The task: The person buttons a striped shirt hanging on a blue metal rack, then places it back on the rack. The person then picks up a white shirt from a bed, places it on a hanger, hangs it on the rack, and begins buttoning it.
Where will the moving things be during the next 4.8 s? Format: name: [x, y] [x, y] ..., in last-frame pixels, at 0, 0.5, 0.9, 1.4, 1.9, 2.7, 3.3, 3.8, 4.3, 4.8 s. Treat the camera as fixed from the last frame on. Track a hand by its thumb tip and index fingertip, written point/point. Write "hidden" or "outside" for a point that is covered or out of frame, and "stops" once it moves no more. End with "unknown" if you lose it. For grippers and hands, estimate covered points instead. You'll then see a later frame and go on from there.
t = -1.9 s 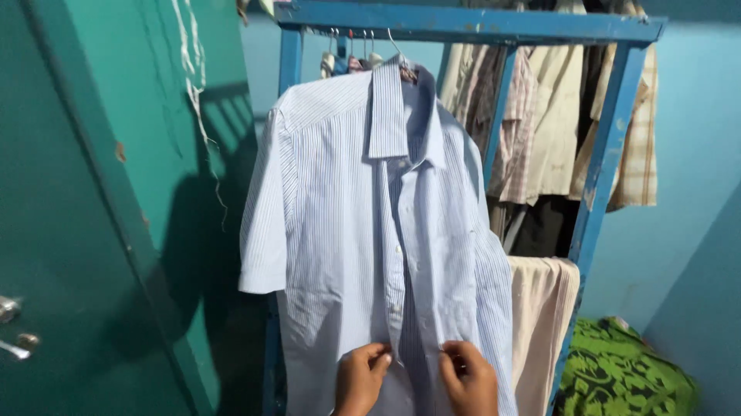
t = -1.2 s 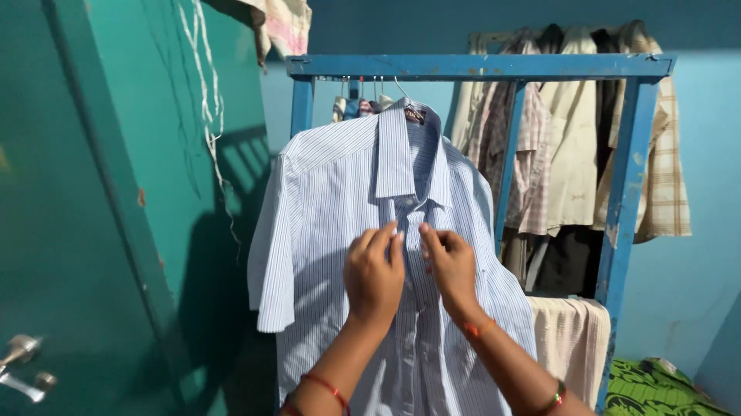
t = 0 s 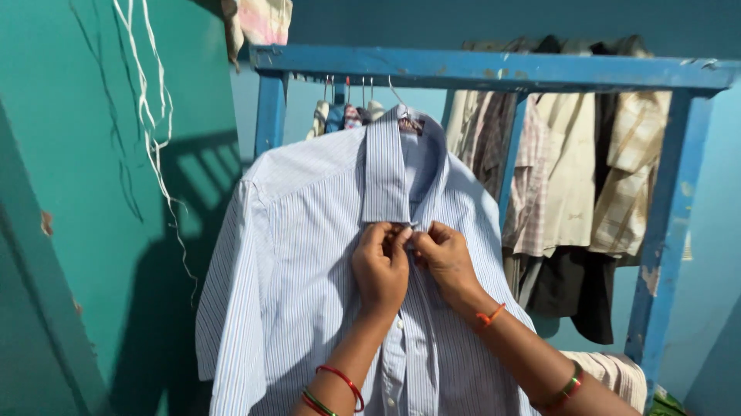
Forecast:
blue striped short-sleeved shirt: [376, 306] [402, 294] [407, 304] [408, 311] [408, 313] [416, 320] stops
left hand: [406, 228]/[400, 231] [406, 232]/[402, 234] [407, 232]/[402, 233] [414, 233]/[411, 234] [411, 230]/[408, 230] [420, 224]/[415, 220] [431, 223]/[426, 219] [425, 214]/[424, 206] [435, 202]/[414, 217] [421, 201]/[411, 220]
right hand: [415, 232]/[414, 241] [416, 227]/[415, 234] [417, 230]/[413, 233] [420, 234]/[423, 245] [425, 233]/[415, 237] [424, 228]/[420, 230] [433, 222]/[428, 228] [438, 217]/[436, 220] stops

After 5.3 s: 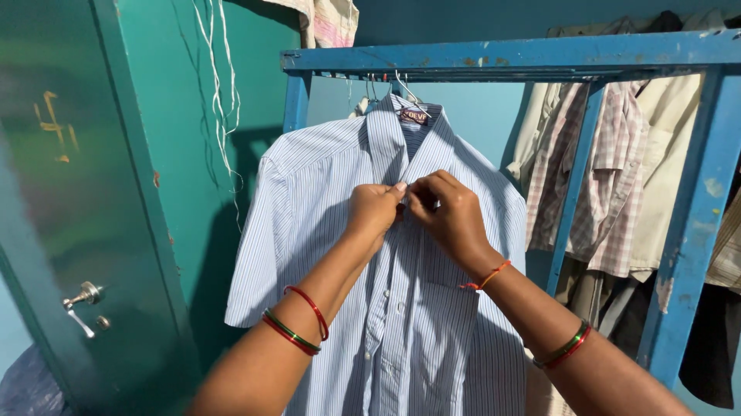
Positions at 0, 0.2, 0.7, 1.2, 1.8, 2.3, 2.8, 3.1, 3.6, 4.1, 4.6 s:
blue striped short-sleeved shirt: [382, 277] [387, 279] [383, 287] [386, 291] [378, 305] [369, 316] [376, 306] [372, 324] [377, 316] [364, 319] [369, 315]
left hand: [405, 182]/[408, 202] [409, 187]/[408, 201] [401, 261]/[394, 238] [402, 324]/[392, 296] [377, 333]/[382, 301] outside/[373, 374] outside outside [373, 309]/[360, 316] [386, 311]/[375, 320] [382, 307]/[376, 317]
right hand: [409, 197]/[417, 191] [422, 191]/[419, 195] [422, 252]/[423, 237] [409, 311]/[417, 293] [412, 313]/[414, 295] [407, 316]/[412, 294] [413, 312]/[417, 295] [412, 324]/[415, 308] [413, 320]/[416, 306] [404, 326]/[409, 306] [407, 314]/[413, 301]

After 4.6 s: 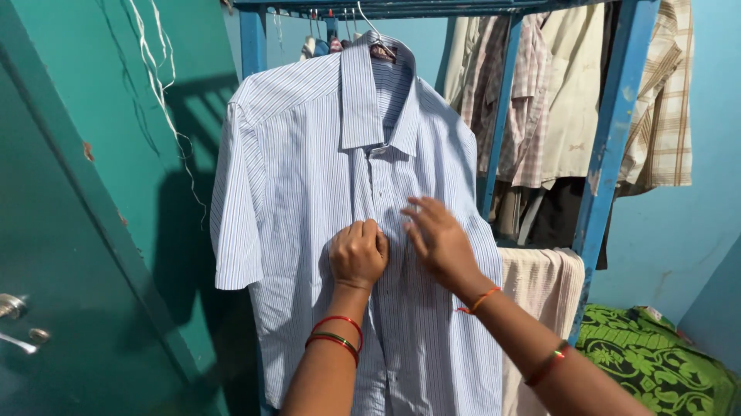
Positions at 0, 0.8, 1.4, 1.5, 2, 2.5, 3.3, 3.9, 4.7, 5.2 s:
blue striped short-sleeved shirt: [365, 237] [363, 229] [370, 217] [370, 215] [367, 204] [361, 210] [350, 221] stops
left hand: [375, 228]/[371, 237] [371, 224]/[366, 233] [377, 211]/[370, 225] [373, 199]/[365, 209] [362, 169]/[361, 164] [364, 179]/[364, 174] [364, 181]/[365, 181] [368, 189]/[368, 189] [367, 188]/[366, 185] [366, 183]/[368, 182]
right hand: [408, 222]/[410, 212] [357, 191]/[379, 192] [378, 175]/[382, 175] [380, 170]/[382, 172] [372, 167]/[375, 169] [377, 174]/[376, 174] [383, 187]/[386, 177] [384, 185]/[386, 191] [387, 186]/[384, 188] [371, 184]/[376, 185]

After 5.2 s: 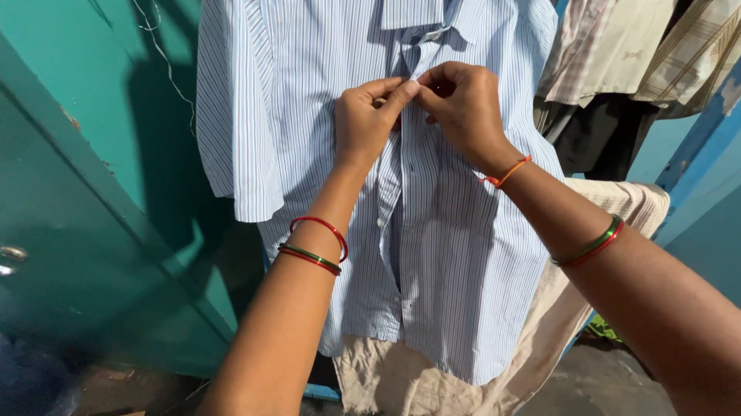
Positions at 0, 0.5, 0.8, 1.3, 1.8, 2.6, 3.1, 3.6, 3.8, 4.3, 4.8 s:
left hand: [409, 84]/[408, 83] [400, 84]/[403, 87] [402, 80]/[406, 87] [394, 78]/[397, 81] [397, 73]/[405, 88] [397, 73]/[402, 81] [398, 78]/[402, 86] [385, 134]/[379, 130] [381, 156]/[375, 150] [390, 152]/[385, 147] [399, 143]/[397, 142]
right hand: [415, 86]/[420, 88] [414, 94]/[418, 89] [412, 87]/[428, 94] [411, 83]/[415, 76] [403, 89]/[413, 83] [413, 72]/[411, 80] [393, 169]/[416, 161] [390, 184]/[415, 167] [396, 178]/[415, 167] [412, 167]/[417, 166] [410, 151]/[413, 154]

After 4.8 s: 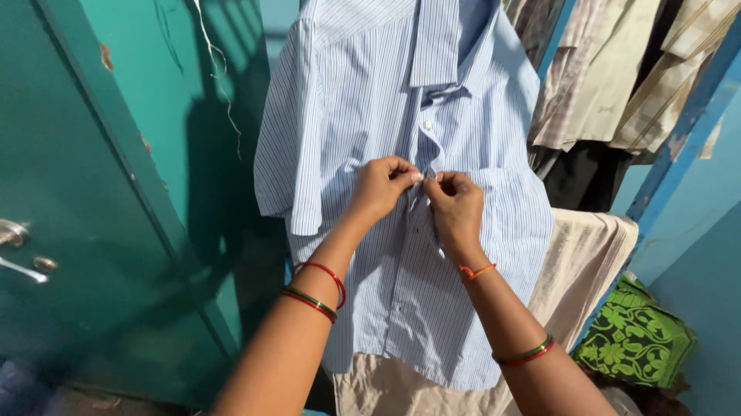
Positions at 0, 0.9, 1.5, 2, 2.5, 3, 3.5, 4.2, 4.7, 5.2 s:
left hand: [418, 174]/[415, 174] [410, 171]/[413, 171] [418, 174]/[415, 177] [416, 172]/[416, 174] [415, 173]/[413, 175] [414, 176]/[410, 182] [417, 174]/[408, 184] [402, 198]/[410, 176] [417, 242]/[408, 231] [409, 237]/[405, 236]
right hand: [429, 180]/[430, 183] [420, 176]/[423, 178] [423, 181]/[424, 178] [421, 181]/[427, 181] [423, 178]/[426, 176] [416, 190]/[424, 188] [425, 175]/[425, 181] [403, 233]/[419, 234] [433, 243]/[436, 235] [438, 249]/[444, 249]

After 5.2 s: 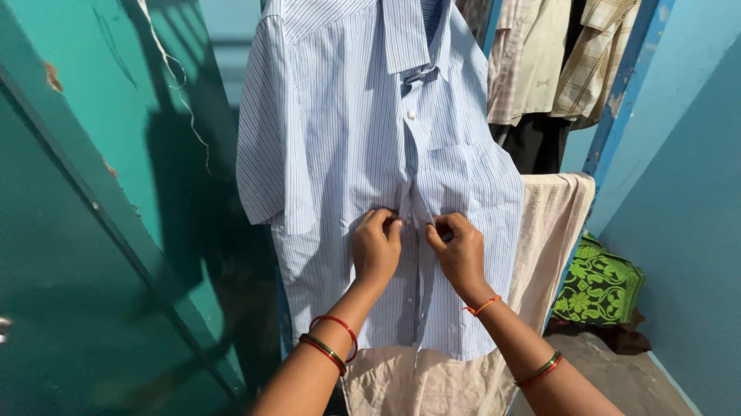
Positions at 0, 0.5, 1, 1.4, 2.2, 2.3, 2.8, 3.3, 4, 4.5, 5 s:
right hand: [428, 227]/[433, 226] [414, 231]/[416, 232] [415, 235]/[413, 230] [419, 234]/[415, 232] [419, 233]/[414, 231] [419, 233]/[412, 231] [410, 227]/[409, 229] [401, 230]/[406, 226] [402, 239]/[409, 236] [411, 228]/[412, 226] [411, 234]/[412, 228]

